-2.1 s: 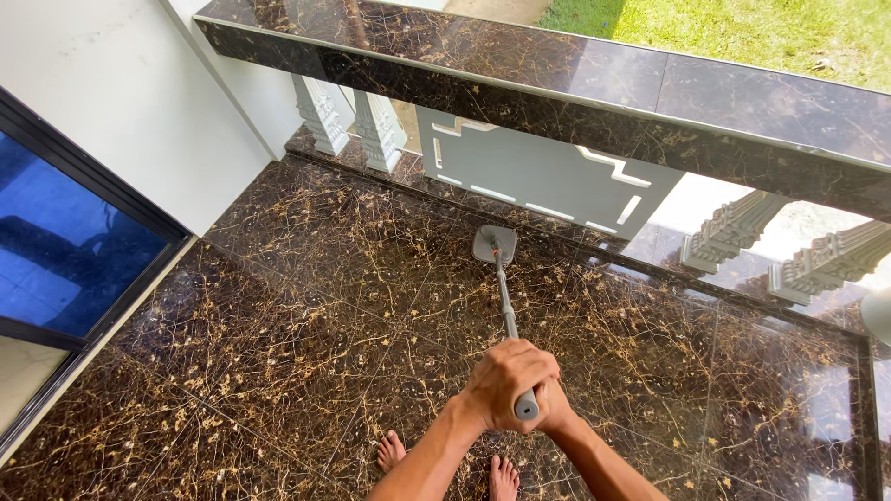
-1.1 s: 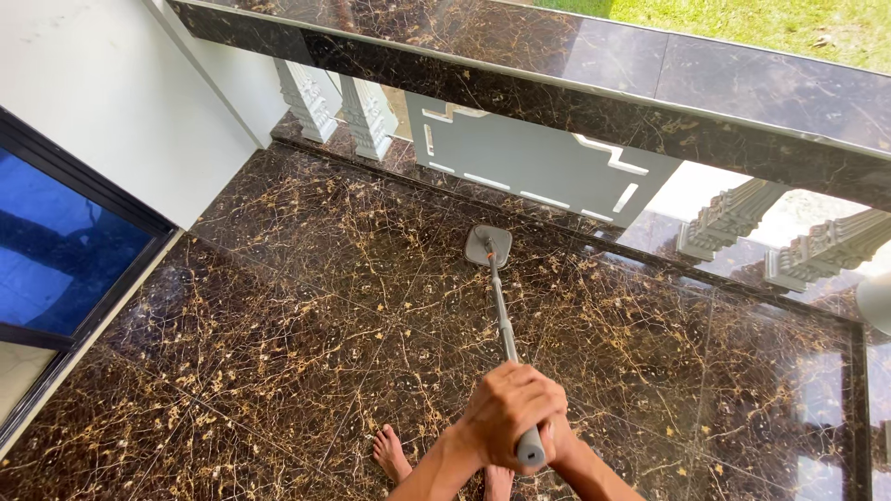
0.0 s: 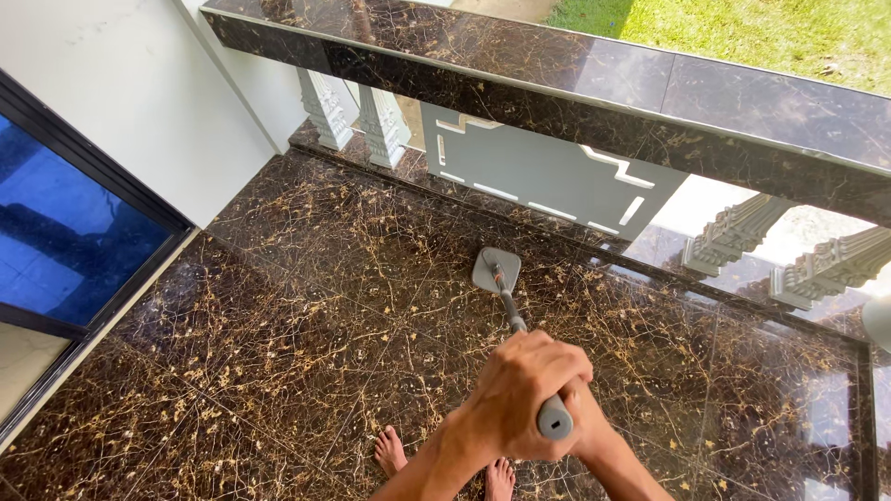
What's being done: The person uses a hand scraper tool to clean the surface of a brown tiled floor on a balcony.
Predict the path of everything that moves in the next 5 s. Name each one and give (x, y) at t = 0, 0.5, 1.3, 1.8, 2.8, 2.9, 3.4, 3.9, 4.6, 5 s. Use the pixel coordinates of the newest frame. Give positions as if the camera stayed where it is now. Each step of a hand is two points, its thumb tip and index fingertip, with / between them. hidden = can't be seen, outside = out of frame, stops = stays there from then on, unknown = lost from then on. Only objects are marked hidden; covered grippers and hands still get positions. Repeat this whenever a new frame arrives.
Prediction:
gray long-handled flat mop: (515, 320) (511, 315) (513, 349) (502, 327) (442, 331) (432, 337) (424, 298) (434, 267) (390, 282) (347, 308)
left hand: (571, 396)/(576, 379) (554, 395)/(556, 383) (579, 450)/(573, 440) (572, 418)/(566, 399) (461, 422)/(465, 410) (447, 419)/(450, 412) (419, 383)/(427, 367) (426, 328)/(437, 316) (351, 354)/(369, 334) (321, 365)/(324, 366)
right hand: (546, 354)/(557, 361) (502, 373)/(498, 369) (546, 445)/(538, 421) (535, 389)/(524, 385) (472, 423)/(474, 402) (469, 427)/(470, 409) (432, 385)/(434, 371) (434, 360)/(435, 351) (399, 374)/(406, 368) (381, 394)/(386, 394)

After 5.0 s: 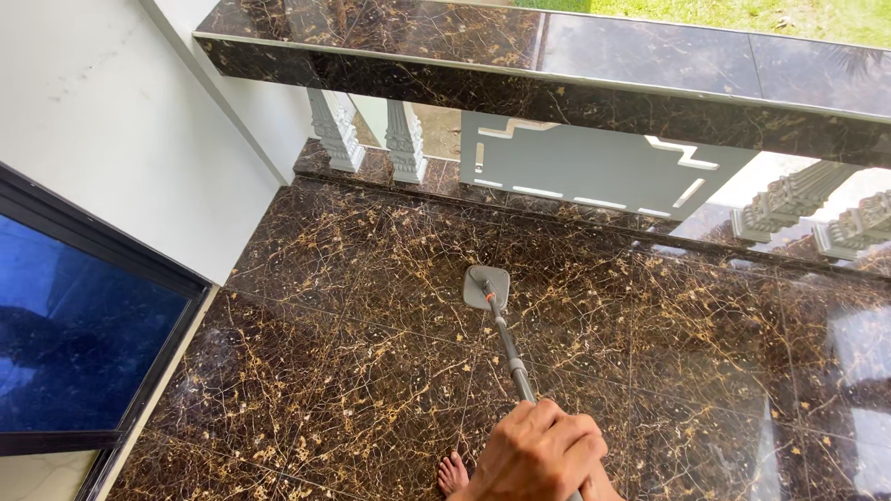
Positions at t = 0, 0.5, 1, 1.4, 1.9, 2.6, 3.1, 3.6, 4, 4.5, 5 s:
gray long-handled flat mop: (515, 363) (507, 307) (505, 316) (508, 334) (497, 344) (488, 297) (490, 324) (493, 320) (475, 280) (472, 330) (468, 327)
left hand: (600, 454)/(591, 452) (550, 375)/(556, 368) (540, 409)/(545, 393) (562, 443)/(562, 413) (587, 437)/(581, 439) (519, 376)/(526, 365) (548, 421)/(552, 407) (552, 411)/(552, 398) (515, 354)/(519, 342) (536, 432)/(534, 418) (530, 409)/(526, 409)
right hand: (554, 445)/(556, 443) (513, 388)/(518, 387) (515, 400)/(517, 400) (533, 418)/(525, 402) (548, 428)/(536, 417) (491, 387)/(489, 370) (522, 424)/(524, 401) (532, 435)/(528, 418) (491, 376)/(496, 364) (514, 431)/(520, 406) (518, 412)/(506, 403)

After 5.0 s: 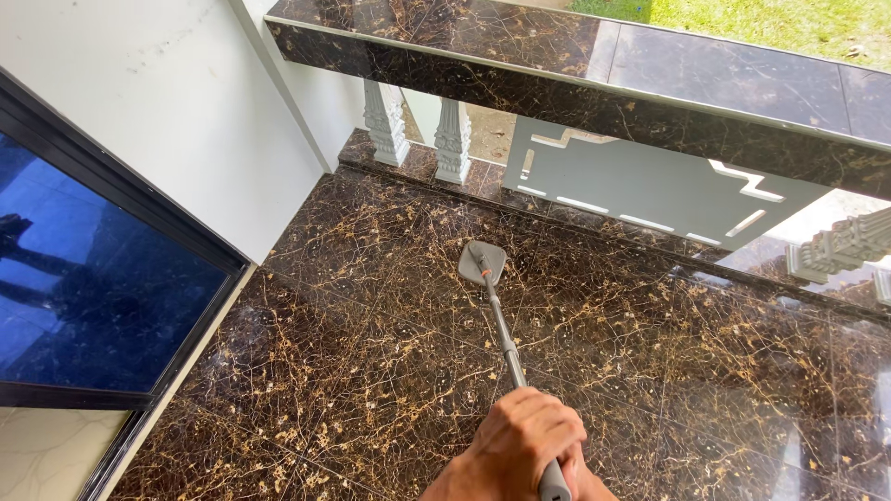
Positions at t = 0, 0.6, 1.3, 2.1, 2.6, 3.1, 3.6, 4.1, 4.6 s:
gray long-handled flat mop: (508, 347) (504, 279) (487, 285) (454, 310) (458, 285) (446, 323) (451, 301) (441, 297) (426, 304)
left hand: (577, 449)/(571, 448) (550, 354)/(553, 339) (506, 368)/(519, 349) (491, 378)/(489, 379) (483, 368)/(489, 353) (502, 397)/(493, 391) (487, 384)/(484, 372) (461, 396)/(472, 376) (457, 388)/(461, 371)
right hand: (548, 440)/(535, 428) (528, 372)/(527, 370) (502, 379)/(510, 364) (488, 406)/(482, 384) (471, 371)/(471, 352) (500, 420)/(508, 394) (476, 400)/(478, 393) (457, 399)/(458, 374) (455, 407)/(451, 389)

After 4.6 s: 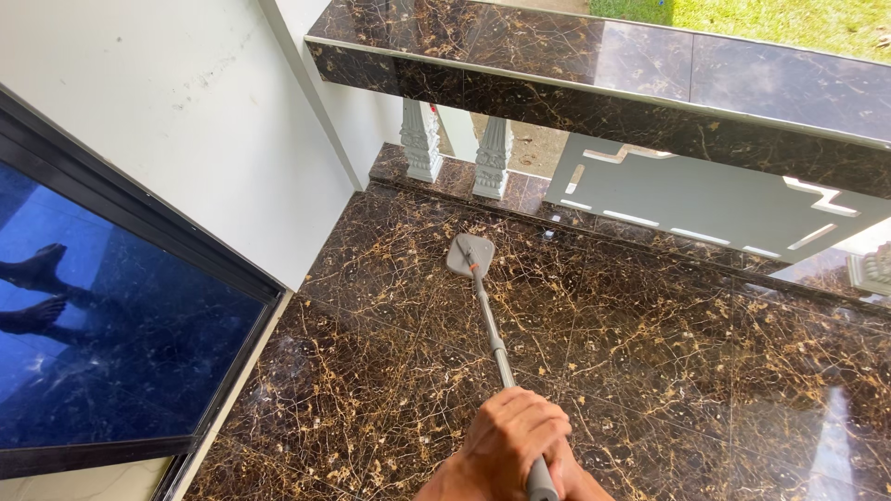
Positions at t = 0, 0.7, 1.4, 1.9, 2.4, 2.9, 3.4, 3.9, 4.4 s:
gray long-handled flat mop: (497, 344) (486, 322) (481, 428) outside (455, 457) (439, 417) (416, 468) (435, 430) (433, 455)
left hand: (565, 453)/(563, 431) (520, 430)/(529, 407) outside outside outside outside outside outside outside
right hand: (526, 449)/(520, 430) (498, 425)/(494, 410) outside outside outside outside/(427, 499) outside outside outside

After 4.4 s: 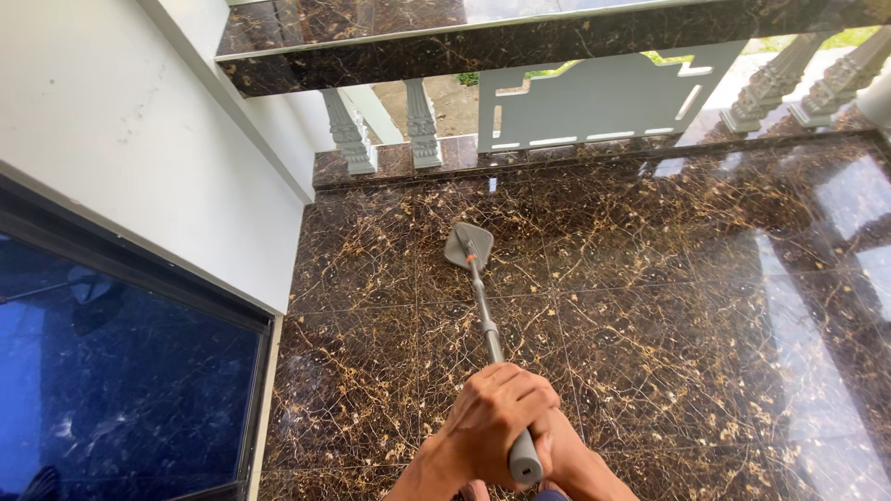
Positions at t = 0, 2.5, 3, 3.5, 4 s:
gray long-handled flat mop: (489, 327) (587, 301) (557, 279) (591, 293) (583, 273)
left hand: (540, 432)/(544, 407) (660, 353)/(664, 354) (622, 338)/(623, 325) (674, 350)/(679, 335) (670, 313)/(672, 307)
right hand: (507, 417)/(507, 412) (624, 324)/(634, 338) (557, 339)/(554, 336) (640, 330)/(644, 315) (597, 326)/(573, 317)

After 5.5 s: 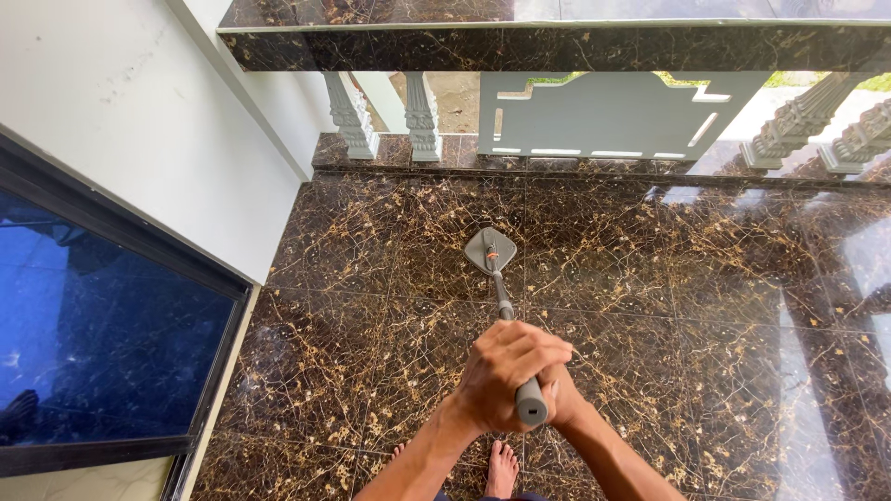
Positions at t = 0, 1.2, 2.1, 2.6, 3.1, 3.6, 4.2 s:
gray long-handled flat mop: (504, 306) (525, 353) (522, 317) (536, 357) (532, 320) (529, 317) (540, 322)
left hand: (547, 372)/(559, 359) (596, 466)/(599, 435) (556, 407)/(558, 397) (595, 471)/(599, 443) (578, 394)/(587, 386) (566, 398)/(575, 384) (591, 411)/(594, 393)
right hand: (504, 381)/(502, 363) (544, 453)/(534, 422) (522, 403)/(519, 396) (553, 449)/(542, 426) (530, 394)/(531, 384) (536, 392)/(531, 381) (537, 393)/(537, 380)

